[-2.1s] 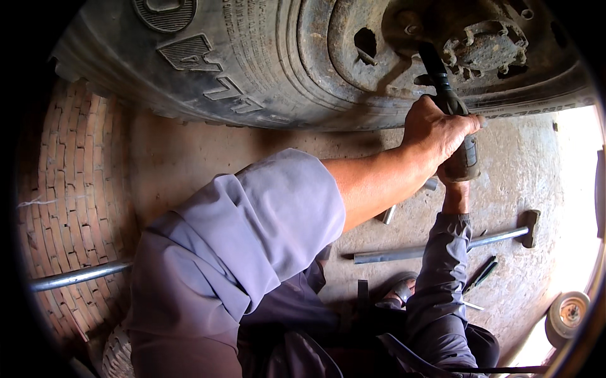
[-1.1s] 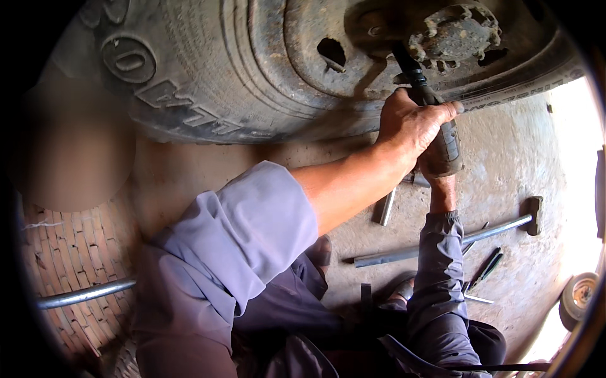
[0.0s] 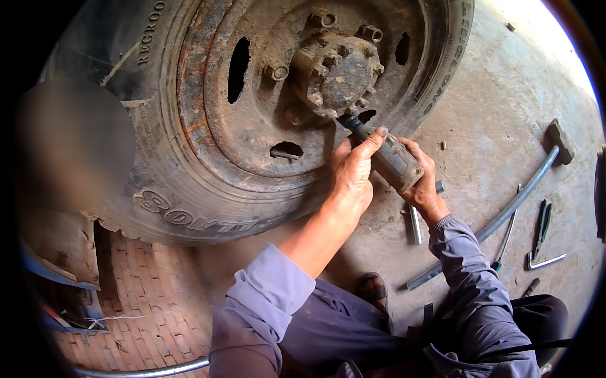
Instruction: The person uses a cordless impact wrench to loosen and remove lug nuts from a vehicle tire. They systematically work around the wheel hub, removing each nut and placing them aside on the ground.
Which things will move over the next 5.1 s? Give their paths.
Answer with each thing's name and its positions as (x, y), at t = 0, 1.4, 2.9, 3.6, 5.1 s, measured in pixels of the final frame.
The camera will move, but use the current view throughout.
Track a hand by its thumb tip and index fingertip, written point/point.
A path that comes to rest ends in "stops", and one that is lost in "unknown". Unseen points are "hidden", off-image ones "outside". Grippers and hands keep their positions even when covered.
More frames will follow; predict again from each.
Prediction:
cordless impact wrench: (388, 158) (391, 159) (391, 158) (388, 159) (384, 180)
left hand: (380, 130)/(374, 132) (380, 127)/(373, 129) (368, 127)/(366, 132) (369, 130)/(369, 132) (343, 135)/(354, 142)
right hand: (382, 172)/(394, 143) (382, 174)/(386, 145) (381, 166)/(393, 140) (379, 171)/(380, 145) (371, 199)/(376, 175)

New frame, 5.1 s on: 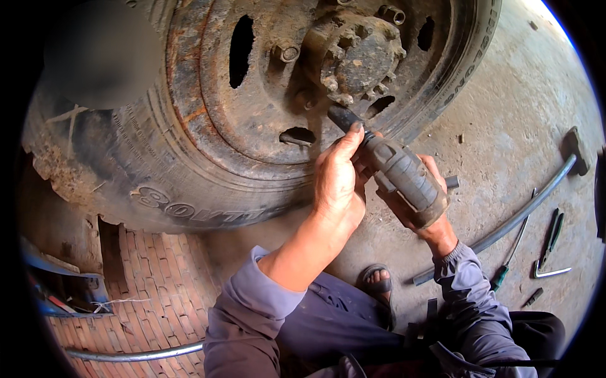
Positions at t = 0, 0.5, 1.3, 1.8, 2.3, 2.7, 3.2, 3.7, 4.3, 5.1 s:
cordless impact wrench: (398, 174) (384, 180) (379, 159) (381, 157) (369, 168) (372, 160) (369, 155) (378, 162) (380, 164) (379, 158)
left hand: (356, 123)/(368, 131) (363, 134)/(367, 139) (345, 112)/(359, 116) (345, 111)/(349, 121) (334, 106)/(346, 115) (329, 106)/(346, 116) (332, 107)/(347, 116) (348, 109)/(359, 115) (365, 118)/(373, 127) (365, 120)/(368, 129)
right hand: (382, 192)/(390, 168) (373, 200)/(389, 178) (359, 177)/(376, 160) (361, 186)/(361, 168) (366, 182)/(375, 160) (355, 179)/(350, 159) (354, 172)/(351, 147) (366, 170)/(369, 146) (378, 173)/(389, 146) (386, 169)/(388, 137)

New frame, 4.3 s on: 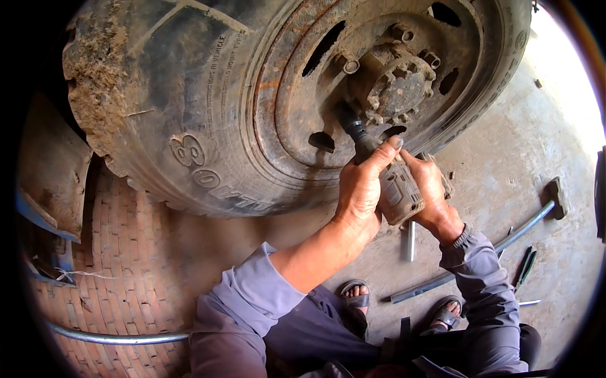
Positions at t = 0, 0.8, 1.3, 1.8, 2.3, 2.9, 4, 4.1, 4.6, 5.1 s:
left hand: (392, 139)/(393, 148) (388, 141)/(386, 150) (403, 151)/(395, 156) (402, 155)/(395, 160) (400, 153)/(392, 158) (399, 152)/(391, 157) (397, 150)/(389, 156) (396, 149)/(388, 155) (396, 147)/(389, 154) (397, 154)/(389, 156)
right hand: (385, 190)/(398, 168) (390, 189)/(398, 160) (397, 191)/(405, 165) stops

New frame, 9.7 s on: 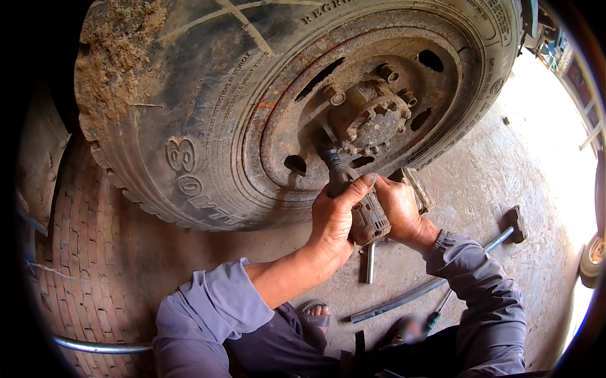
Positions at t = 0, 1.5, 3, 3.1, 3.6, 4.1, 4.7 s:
cordless impact wrench: (364, 207) (364, 207) (357, 202) (357, 202) (357, 202) (356, 200) (347, 200)
left hand: (366, 174)/(358, 181) (367, 174)/(358, 182) (341, 179)/(349, 182) (344, 180)/(351, 191) (345, 183)/(352, 194) (340, 183)/(348, 187) (340, 187)/(347, 184)
right hand: (364, 211)/(373, 188) (364, 211)/(371, 188) (357, 221)/(367, 188) (357, 221)/(367, 188) (355, 225)/(364, 186) (357, 220)/(364, 186) (377, 202)/(380, 181)

